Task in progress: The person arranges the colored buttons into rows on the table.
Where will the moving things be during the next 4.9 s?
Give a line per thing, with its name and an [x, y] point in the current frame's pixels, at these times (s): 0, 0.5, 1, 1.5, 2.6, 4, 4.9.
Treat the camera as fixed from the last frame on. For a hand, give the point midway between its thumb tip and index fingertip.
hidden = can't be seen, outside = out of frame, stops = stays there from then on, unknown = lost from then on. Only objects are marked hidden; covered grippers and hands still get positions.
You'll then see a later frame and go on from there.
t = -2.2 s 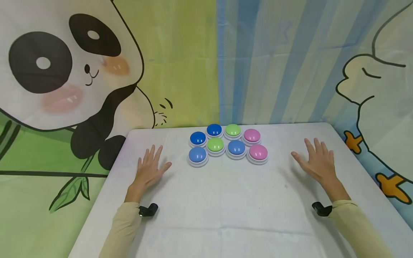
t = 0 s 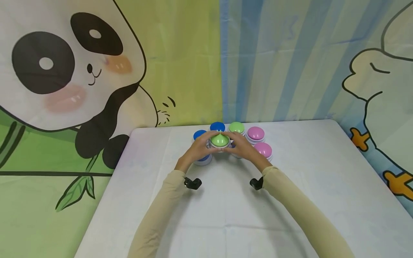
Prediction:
green push button: [220, 141] [219, 155] [214, 175] [197, 175] [195, 179] [194, 175] [194, 175]
light blue push button: [203, 159] [203, 159] [203, 159] [203, 159] [203, 159] [211, 149] [229, 176]
left hand: [219, 142] [218, 157] [213, 177] [196, 177] [195, 180] [212, 150] [229, 177]
right hand: [219, 142] [219, 157] [214, 177] [196, 178] [197, 180] [211, 151] [228, 179]

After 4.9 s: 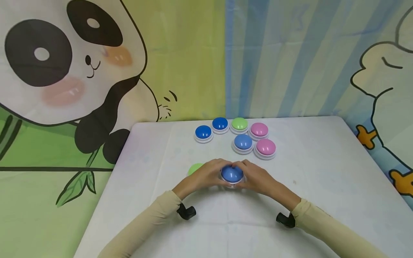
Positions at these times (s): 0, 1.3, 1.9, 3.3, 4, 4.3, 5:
pink push button: [259, 130] [259, 130] [259, 130] [261, 130] [266, 125] [269, 127] [267, 160]
left hand: [231, 175] [232, 176] [232, 175] [258, 131] [263, 125] [265, 128] [263, 160]
right hand: [231, 177] [234, 180] [234, 179] [260, 131] [266, 125] [269, 128] [268, 163]

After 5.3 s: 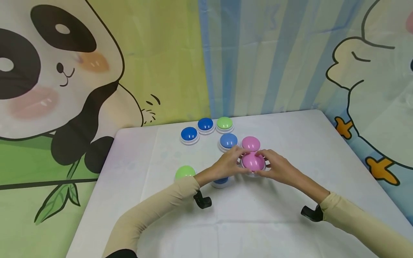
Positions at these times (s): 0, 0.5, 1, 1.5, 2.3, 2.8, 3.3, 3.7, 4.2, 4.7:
pink push button: [254, 163] [258, 172] stops
light blue push button: [228, 142] [228, 142] [228, 142] [228, 142] [228, 143] [228, 143] [226, 150] [242, 159] [285, 158] [298, 167]
left hand: [250, 163] [255, 171] [255, 172] [252, 167] [226, 143] [228, 142] [226, 151] [242, 159] [285, 159] [296, 169]
right hand: [255, 165] [259, 174] [259, 174] [259, 171] [233, 143] [228, 143] [227, 153] [244, 161] [287, 161] [298, 170]

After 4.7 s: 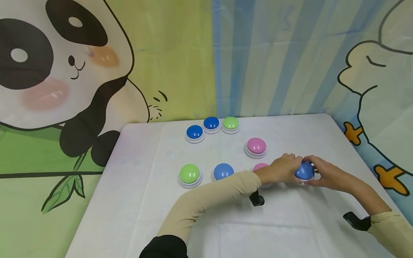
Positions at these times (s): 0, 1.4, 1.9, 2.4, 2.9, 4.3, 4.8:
pink push button: [256, 147] [256, 147] [259, 147] [257, 134] [251, 132] [228, 138] [226, 155]
left hand: [302, 173] [270, 142] [255, 151] [253, 135] [247, 132] [226, 138] [224, 157]
right hand: [304, 174] [274, 151] [256, 148] [256, 135] [251, 132] [230, 139] [228, 158]

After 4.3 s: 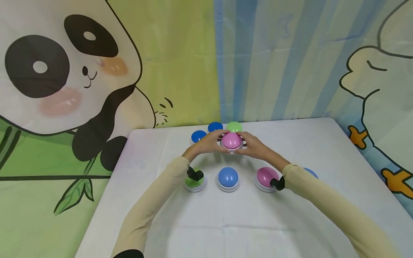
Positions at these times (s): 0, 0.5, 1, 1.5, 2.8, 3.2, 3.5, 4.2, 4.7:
pink push button: [232, 141] [230, 158] [223, 180] [203, 196] [188, 208] [184, 203] stops
left hand: [229, 142] [228, 160] [222, 183] [204, 198] [191, 212] [187, 176] [192, 141] [196, 138] [198, 143]
right hand: [233, 142] [232, 161] [226, 185] [208, 199] [193, 212] [197, 178] [199, 142] [197, 138] [199, 144]

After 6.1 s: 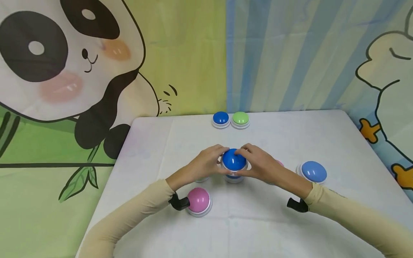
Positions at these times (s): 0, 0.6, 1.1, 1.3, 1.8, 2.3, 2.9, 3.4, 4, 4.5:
dark blue push button: [234, 161] [237, 194] [236, 199] stops
dark blue push button: [221, 119] [221, 119] [221, 119] [221, 119] [221, 119] [221, 119] [222, 119] [221, 119] [222, 124] [230, 151]
left hand: [230, 163] [235, 195] [234, 200] [235, 199] [236, 198] [232, 155] [219, 118] [219, 120] [220, 125] [229, 152]
right hand: [233, 166] [237, 200] [236, 204] [236, 204] [234, 203] [236, 160] [227, 120] [223, 120] [222, 126] [230, 154]

